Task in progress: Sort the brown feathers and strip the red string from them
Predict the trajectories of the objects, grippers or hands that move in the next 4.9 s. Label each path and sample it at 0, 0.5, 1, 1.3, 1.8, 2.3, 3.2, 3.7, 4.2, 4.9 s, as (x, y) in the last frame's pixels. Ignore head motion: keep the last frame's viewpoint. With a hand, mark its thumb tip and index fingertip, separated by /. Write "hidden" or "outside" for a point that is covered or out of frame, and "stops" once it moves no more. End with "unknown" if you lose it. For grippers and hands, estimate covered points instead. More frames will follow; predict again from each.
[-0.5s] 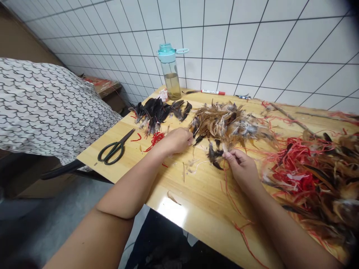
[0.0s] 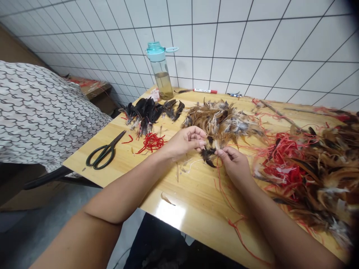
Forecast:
dark-tipped brown feather: hidden hidden hidden hidden hidden hidden hidden (189, 124) (205, 130) hidden
left hand: (208, 143)/(204, 137) (213, 149)/(210, 142) (209, 147)/(208, 141) (184, 156)/(184, 154) (191, 149)/(193, 153) (207, 151)/(205, 156) (202, 138)/(202, 138) (187, 132)/(187, 133) (213, 147)/(206, 146) (213, 150)/(208, 149)

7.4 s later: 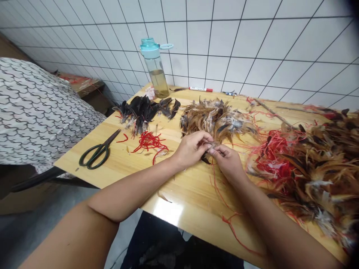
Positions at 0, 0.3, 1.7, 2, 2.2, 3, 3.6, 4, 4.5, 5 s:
bunch of brown feathers: (213, 140) (213, 139) (212, 141) (209, 143) (210, 143) (213, 139) (213, 142) (211, 140) (215, 138) (238, 130)
left hand: (209, 145)/(212, 142) (203, 137)/(207, 130) (201, 147)/(201, 150) (204, 150)/(202, 152) (206, 151)/(201, 153) (207, 146)/(208, 147) (216, 154)/(212, 154) (215, 152)/(214, 151) (202, 138)/(203, 134) (195, 123)/(203, 122)
right hand: (209, 150)/(211, 155) (211, 149)/(213, 155) (212, 149)/(215, 156) (209, 152)/(210, 159) (208, 153)/(209, 159) (212, 149)/(212, 155) (209, 155)/(208, 162) (208, 155)/(210, 161) (213, 149)/(214, 157) (232, 139)/(229, 143)

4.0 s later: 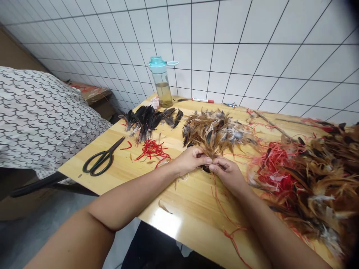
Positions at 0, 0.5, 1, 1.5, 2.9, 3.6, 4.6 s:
bunch of brown feathers: (212, 150) (216, 149) (238, 141) (231, 142) (217, 148) (222, 147) (216, 150)
left hand: (217, 162)/(215, 161) (204, 148)/(204, 144) (197, 133)/(205, 132) (202, 129)/(199, 129) (213, 155)/(211, 156) (196, 148)/(200, 149) (210, 153)/(209, 154)
right hand: (209, 165)/(211, 171) (214, 159)/(216, 167) (233, 150)/(230, 153) (227, 151)/(224, 156) (214, 157)/(213, 163) (218, 155)/(215, 159) (212, 159)/(211, 166)

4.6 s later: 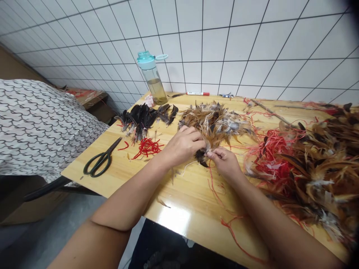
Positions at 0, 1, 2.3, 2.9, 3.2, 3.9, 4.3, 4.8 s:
bunch of brown feathers: (211, 143) (223, 135) (221, 137) (219, 137) (214, 139) (212, 141) (210, 141) (209, 139)
brown feather with gray down: hidden hidden (185, 143) (180, 126) (201, 137) hidden hidden hidden
left hand: (204, 146)/(203, 147) (194, 134)/(200, 133) (185, 150)/(181, 148) (180, 132)/(177, 133) (208, 145)/(201, 146) (214, 151)/(207, 151) (215, 151)/(207, 151) (215, 152)/(209, 148)
right hand: (207, 152)/(207, 159) (219, 143)/(215, 148) (216, 145)/(214, 150) (215, 146)/(213, 150) (212, 149)/(210, 154) (208, 152)/(209, 158) stops

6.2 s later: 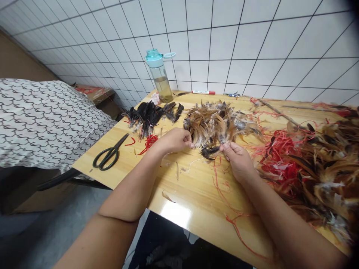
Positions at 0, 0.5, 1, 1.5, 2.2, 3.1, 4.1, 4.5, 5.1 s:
left hand: (193, 144)/(190, 144) (202, 140)/(198, 141) (196, 143)/(196, 143) (209, 151)/(207, 150) (213, 145)/(206, 146) (222, 150)/(214, 147) (208, 138)/(206, 139) (220, 147)/(214, 147) (223, 149)/(214, 147)
right hand: (222, 143)/(220, 151) (221, 144)/(219, 151) (220, 145)/(218, 152) (222, 144)/(219, 151) (222, 145)/(219, 151) (215, 150)/(217, 157) (220, 146)/(217, 151) (218, 148)/(220, 157) (214, 151)/(218, 159)

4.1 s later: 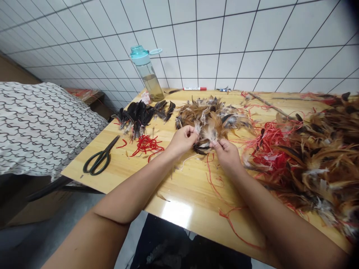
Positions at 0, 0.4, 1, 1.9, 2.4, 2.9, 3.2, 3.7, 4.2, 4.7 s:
bunch of brown feathers: (215, 131) (210, 132) (210, 134) (203, 134) (204, 134) (204, 133) (203, 132) (204, 133) stops
left hand: (199, 134)/(197, 135) (210, 142)/(205, 143) (213, 144)/(205, 143) (209, 138)/(204, 142) (210, 138)/(205, 142) (209, 138)/(204, 142) (212, 141)/(205, 144) (213, 146)/(207, 147) (214, 144)/(208, 149) (213, 143)/(209, 145)
right hand: (212, 141)/(209, 147) (210, 144)/(213, 153) (207, 147)/(211, 155) (204, 147)/(201, 151) (205, 147)/(204, 152) (205, 145)/(205, 149) (206, 145)/(205, 146) (205, 147)/(209, 154) stops

